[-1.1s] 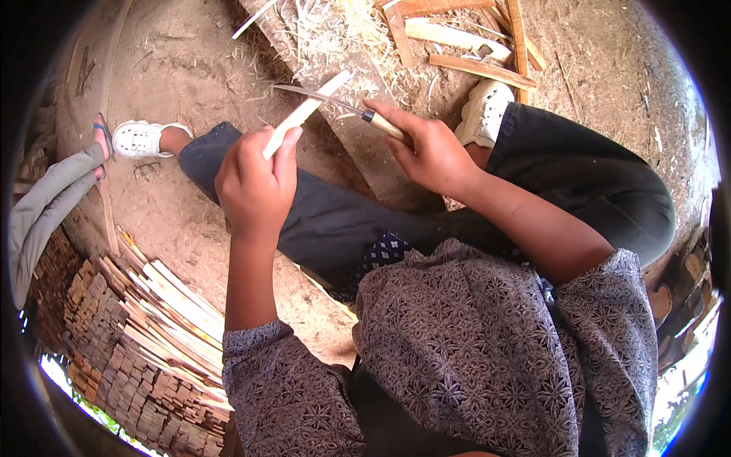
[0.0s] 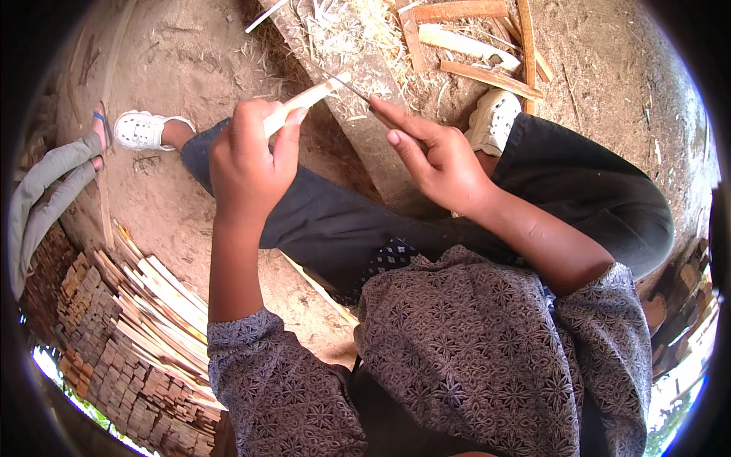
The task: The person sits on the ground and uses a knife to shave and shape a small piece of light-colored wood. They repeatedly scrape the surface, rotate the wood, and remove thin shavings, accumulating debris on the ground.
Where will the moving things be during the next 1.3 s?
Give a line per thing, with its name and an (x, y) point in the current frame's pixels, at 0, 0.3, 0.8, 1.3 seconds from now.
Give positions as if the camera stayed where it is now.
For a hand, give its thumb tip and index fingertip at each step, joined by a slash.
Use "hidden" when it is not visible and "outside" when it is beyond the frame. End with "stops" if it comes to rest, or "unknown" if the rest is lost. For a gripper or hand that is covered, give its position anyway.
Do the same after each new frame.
small light-colored wood stick: (303, 103) (304, 102) (308, 112) (326, 131)
knife with pale handle: (368, 102) (368, 88) (359, 105) (389, 117)
left hand: (298, 112)/(274, 110) (301, 110)/(276, 109) (308, 121)/(285, 121) (332, 149)/(312, 157)
right hand: (394, 135)/(376, 102) (392, 125)/(376, 95) (386, 135)/(371, 99) (395, 130)/(402, 118)

